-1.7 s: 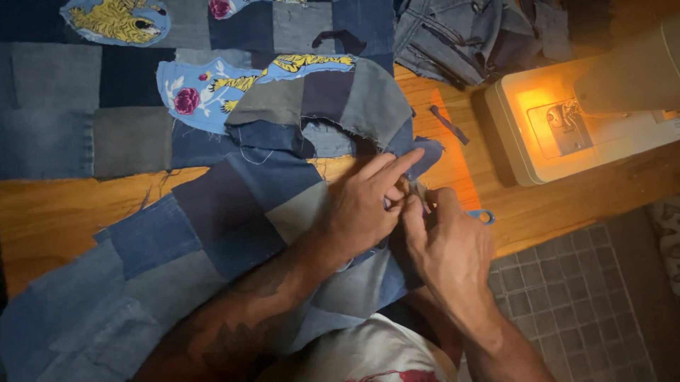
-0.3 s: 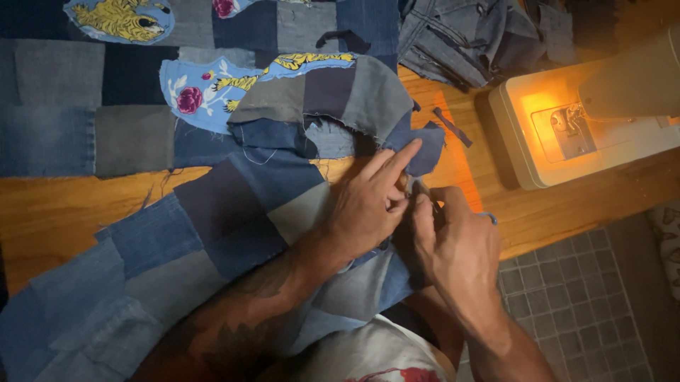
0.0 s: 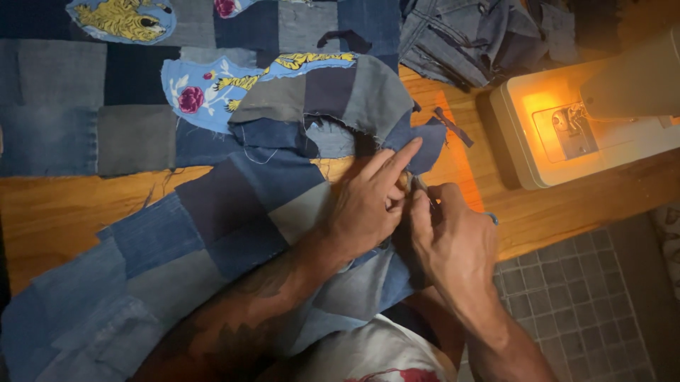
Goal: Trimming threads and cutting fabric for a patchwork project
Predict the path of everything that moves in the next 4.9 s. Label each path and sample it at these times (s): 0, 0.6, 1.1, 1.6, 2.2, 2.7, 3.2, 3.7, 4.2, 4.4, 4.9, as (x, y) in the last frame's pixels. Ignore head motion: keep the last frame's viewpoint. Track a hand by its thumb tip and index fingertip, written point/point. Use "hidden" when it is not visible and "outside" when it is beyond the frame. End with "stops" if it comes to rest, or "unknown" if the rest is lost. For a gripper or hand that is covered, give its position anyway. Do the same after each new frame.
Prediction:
purple thread snips: (423, 191) (420, 187) (418, 185) (447, 153) (451, 176) (424, 194) (429, 193) (432, 186) (454, 181) (464, 186) (482, 198)
denim patchwork strip with tiger applique: (331, 95) (330, 95) (330, 95) (333, 91) (329, 91) (326, 92) (325, 91) (325, 90) (327, 86) (322, 87) (311, 100)
plain denim patchwork panel: (220, 249) (219, 249) (221, 250) (221, 247) (222, 249) (218, 246) (218, 245) (217, 246) (227, 251) (247, 263) (278, 278)
left hand: (394, 198)/(415, 139) (392, 203)/(413, 132) (394, 199)/(411, 127) (412, 199)/(418, 126) (412, 204)/(427, 155) (403, 196)/(426, 148) (398, 200)/(423, 143) (400, 202)/(420, 141) (406, 182)/(416, 116) (387, 154)/(406, 101) (308, 199)/(304, 166)
right hand: (418, 196)/(429, 195) (415, 194)/(427, 196) (417, 192)/(426, 194) (424, 154)/(426, 156) (438, 174)/(448, 178) (415, 196)/(428, 197) (423, 200)/(435, 200) (428, 194)/(435, 191) (429, 176)/(435, 186) (449, 185)/(461, 194) (474, 194)/(483, 200)

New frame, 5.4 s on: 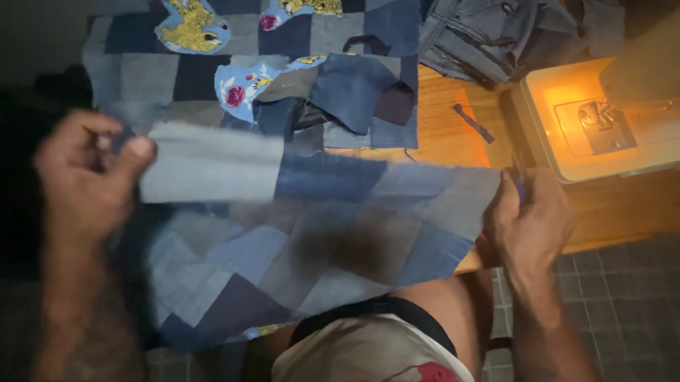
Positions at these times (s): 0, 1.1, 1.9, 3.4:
purple thread snips: (520, 186) (476, 112) hidden (468, 113)
plain denim patchwork panel: (308, 233) (303, 227) (319, 244) (305, 188)
left hand: (145, 142)/(122, 135) (301, 308)/(242, 277) (285, 272)/(253, 232) (219, 145)/(212, 118)
right hand: (511, 178)/(517, 191) (466, 110)/(484, 115) (404, 199)/(391, 185) (461, 123)/(470, 132)

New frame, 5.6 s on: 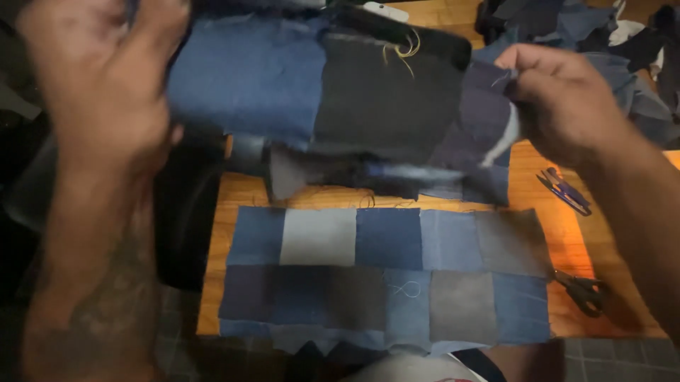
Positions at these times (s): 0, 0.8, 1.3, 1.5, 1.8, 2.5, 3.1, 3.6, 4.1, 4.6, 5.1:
denim patchwork strip with tiger applique: (340, 101) (377, 285) (383, 277) (382, 274) (376, 270) (388, 278) (385, 270) (378, 270) (378, 268) (396, 149) (384, 196)
right hand: (494, 81)/(493, 90) (555, 266)/(546, 268) (534, 240)/(539, 239) (545, 236)/(552, 240) (510, 210)/(521, 212) (347, 236)/(344, 225) (347, 233)/(345, 225) (379, 202)/(371, 199) (399, 265)/(392, 222) (593, 146)/(583, 117) (487, 97)/(484, 98)

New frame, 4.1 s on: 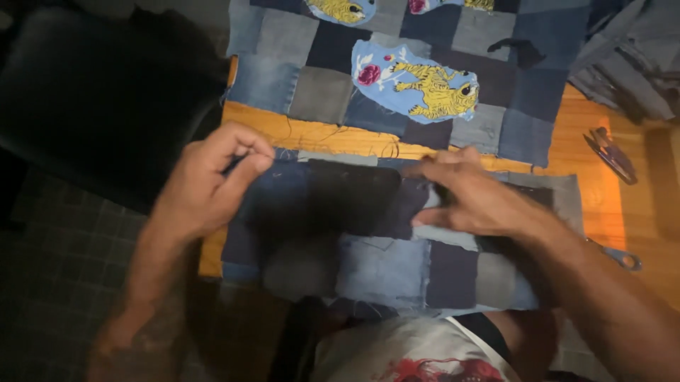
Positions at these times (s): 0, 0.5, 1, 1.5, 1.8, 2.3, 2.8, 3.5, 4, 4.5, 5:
denim patchwork strip with tiger applique: (393, 228) (440, 91) (405, 150) (432, 163) (426, 165) (435, 170) (420, 174) (426, 145) (419, 157) (420, 164) (413, 161)
left hand: (265, 159)/(269, 155) (230, 98)/(231, 118) (335, 267)/(362, 259) (376, 168)/(347, 147) (388, 140)/(367, 130) (414, 129)/(403, 114) (459, 71)/(471, 78) (483, 187)/(483, 153) (483, 251)/(489, 168) (487, 98)/(482, 54) (479, 46)/(471, 29)
right hand: (415, 226)/(412, 179) (670, 107)/(671, 68) (540, 40)/(535, 41) (548, 91)/(561, 65) (463, 189)/(485, 188) (463, 198)/(492, 195) (450, 250)/(491, 203) (470, 281)/(492, 257) (449, 302)/(474, 308) (419, 312)/(443, 250) (464, 298)/(448, 275)

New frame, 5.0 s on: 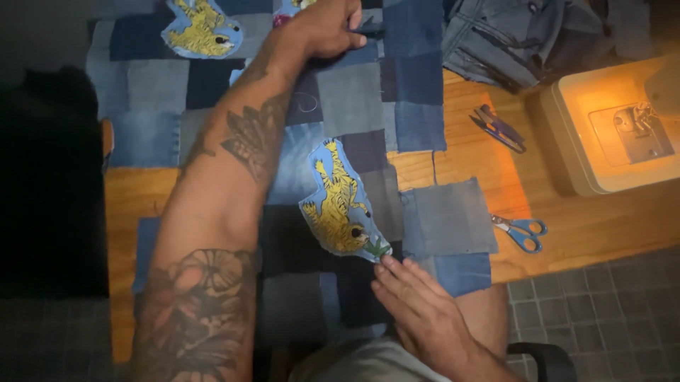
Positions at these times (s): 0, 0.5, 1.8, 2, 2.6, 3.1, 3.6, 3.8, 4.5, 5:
blue-handled scissors: (516, 230) (516, 230) (516, 230) (516, 230) (519, 234) (526, 236) (541, 273) (489, 354) outside outside
denim patchwork strip with tiger applique: (335, 170) (336, 168) (330, 174) (330, 174) (329, 176) (330, 169) (328, 177) (328, 176) (329, 183) (330, 181)
left hand: (366, 43)/(351, 29) (374, 38)/(374, 36) (391, 307)/(406, 290) (397, 309)/(404, 302) (395, 323)/(391, 307) (376, 341)/(389, 319) (397, 311)/(405, 311) (397, 310)/(405, 313) (396, 313)/(408, 315) (395, 315)/(404, 319)
right hand: (393, 306)/(372, 287) (383, 312)/(366, 294) (521, 172)/(524, 164) (513, 151)/(511, 147) (535, 255)/(523, 231) (545, 262)/(539, 246) (544, 294)/(551, 266) (494, 348)/(497, 313) outside outside/(405, 378)

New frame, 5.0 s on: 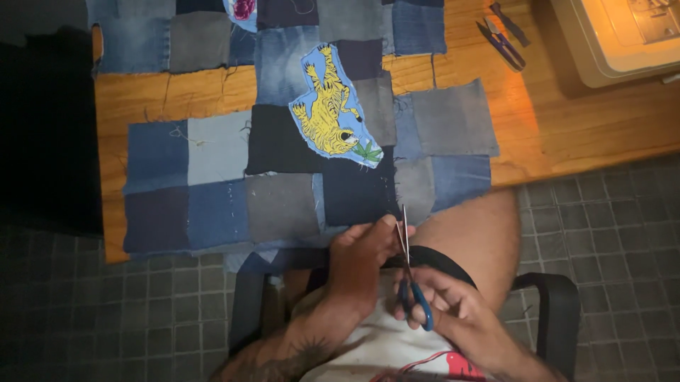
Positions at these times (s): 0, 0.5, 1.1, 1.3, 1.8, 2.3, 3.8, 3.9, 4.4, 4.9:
blue-handled scissors: (409, 273) (396, 252) (392, 246) (396, 243) (398, 244) (396, 242) (391, 220) (393, 219) (391, 205) (383, 184)
left hand: (389, 219)/(398, 227) (386, 221)/(402, 228) (388, 231)/(412, 227) (387, 243)/(413, 229) (394, 238)/(415, 238) (400, 242)/(415, 234) (402, 254)/(408, 250) (401, 244)/(406, 254) (399, 232)/(411, 250) (401, 229)/(415, 236)
right hand: (422, 309)/(397, 279) (404, 290)/(387, 269) (406, 295)/(387, 270) (408, 293)/(389, 265) (407, 293)/(389, 267) (405, 288)/(389, 260) (407, 274)/(395, 248) (405, 270)/(394, 252) (407, 260)/(395, 237) (407, 239)/(392, 225)

